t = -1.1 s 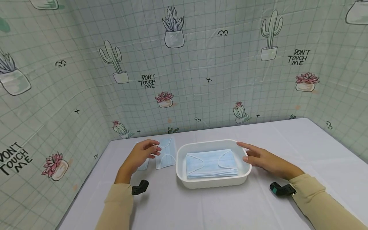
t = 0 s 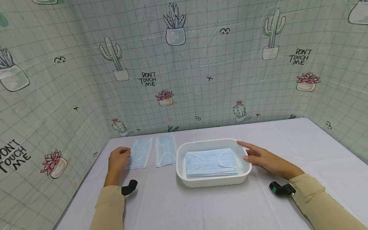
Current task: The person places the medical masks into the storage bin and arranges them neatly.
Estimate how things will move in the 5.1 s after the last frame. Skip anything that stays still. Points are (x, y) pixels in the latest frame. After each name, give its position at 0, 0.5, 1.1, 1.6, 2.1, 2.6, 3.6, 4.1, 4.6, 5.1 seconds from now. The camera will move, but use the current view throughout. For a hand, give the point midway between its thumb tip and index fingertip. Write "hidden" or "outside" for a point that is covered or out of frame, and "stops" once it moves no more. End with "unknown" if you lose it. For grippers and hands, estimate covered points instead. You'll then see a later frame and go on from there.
light blue medical mask: (140, 153) (141, 153) (140, 153) (139, 154) (134, 151) (134, 153) (137, 149) (144, 144) (147, 141) (152, 135)
left hand: (132, 150) (134, 156) (135, 158) (131, 154) (128, 151) (131, 153) (135, 146) (141, 141) (146, 140) (151, 134)

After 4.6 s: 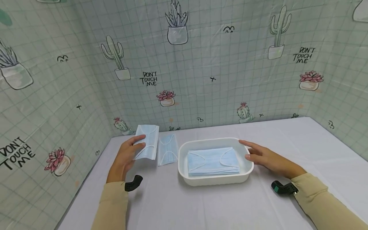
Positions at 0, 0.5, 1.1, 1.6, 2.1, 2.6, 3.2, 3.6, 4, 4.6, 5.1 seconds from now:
light blue medical mask: (146, 142) (151, 136) (157, 136) (163, 135) (173, 137) (183, 138) (195, 142) (205, 145) (207, 149) (210, 154) (212, 158)
left hand: (147, 140) (152, 135) (157, 133) (163, 133) (172, 134) (182, 136) (192, 142) (199, 145) (203, 147) (208, 151) (210, 154)

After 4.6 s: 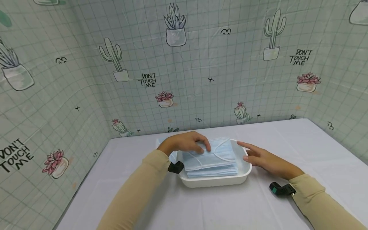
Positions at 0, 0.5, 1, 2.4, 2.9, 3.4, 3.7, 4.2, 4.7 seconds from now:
light blue medical mask: (209, 154) (210, 158) (210, 161) stops
left hand: (207, 151) (209, 154) (209, 154) (199, 141) (181, 140) (171, 142) (162, 144) (159, 148) (161, 149)

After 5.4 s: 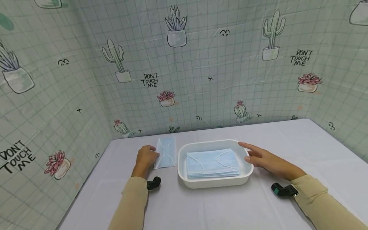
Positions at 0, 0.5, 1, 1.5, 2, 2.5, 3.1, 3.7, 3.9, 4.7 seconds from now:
light blue medical mask: (166, 153) (163, 151) (161, 148) (162, 144) (162, 142) (165, 143) (171, 141) (176, 142) (178, 142) (185, 140)
left hand: (158, 151) (157, 148) (154, 146) (155, 144) (157, 143) (160, 143) (166, 142) (171, 141) (173, 141) (177, 138)

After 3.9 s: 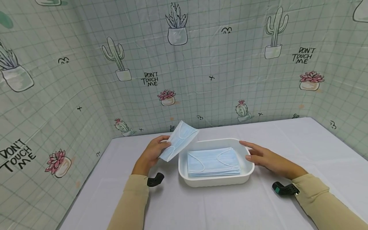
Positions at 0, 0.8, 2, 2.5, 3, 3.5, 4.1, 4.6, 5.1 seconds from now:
light blue medical mask: (179, 141) (185, 139) (203, 147) (211, 154) (213, 160) stops
left hand: (174, 140) (178, 137) (198, 137) (207, 141) (210, 148) (210, 147) (211, 146) (210, 141) (207, 139)

